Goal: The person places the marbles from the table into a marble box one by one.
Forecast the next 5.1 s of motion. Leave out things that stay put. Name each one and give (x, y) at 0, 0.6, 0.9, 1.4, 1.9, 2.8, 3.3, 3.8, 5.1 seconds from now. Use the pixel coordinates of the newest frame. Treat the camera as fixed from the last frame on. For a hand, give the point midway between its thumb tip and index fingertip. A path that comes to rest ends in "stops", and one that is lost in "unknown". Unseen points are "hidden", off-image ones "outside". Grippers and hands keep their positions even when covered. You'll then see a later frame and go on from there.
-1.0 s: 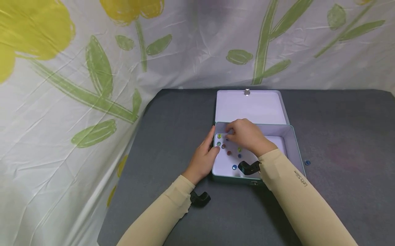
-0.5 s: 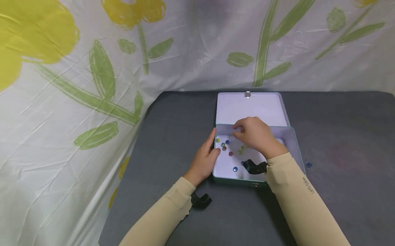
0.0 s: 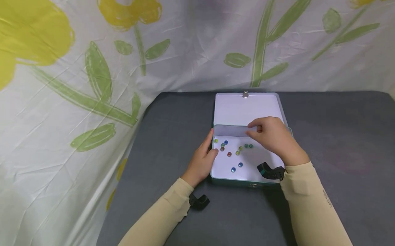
blue glass marble: (306, 165) (306, 165) (306, 165) (306, 165) (306, 165) (306, 165) (305, 165) (305, 157) (294, 132)
right hand: (244, 131) (274, 130) (282, 131) (294, 140) (302, 149) (303, 165) (302, 165) (303, 156) (289, 135)

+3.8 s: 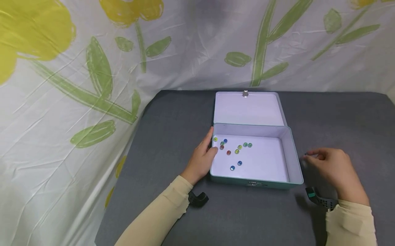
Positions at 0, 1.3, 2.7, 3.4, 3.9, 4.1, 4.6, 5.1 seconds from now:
blue glass marble: (304, 156) (293, 132) (255, 124) (245, 133) (245, 138) (244, 139) (243, 144) (243, 144)
right hand: (302, 156) (288, 134) (251, 126) (242, 136) (241, 142) (241, 142) (242, 138) (243, 139)

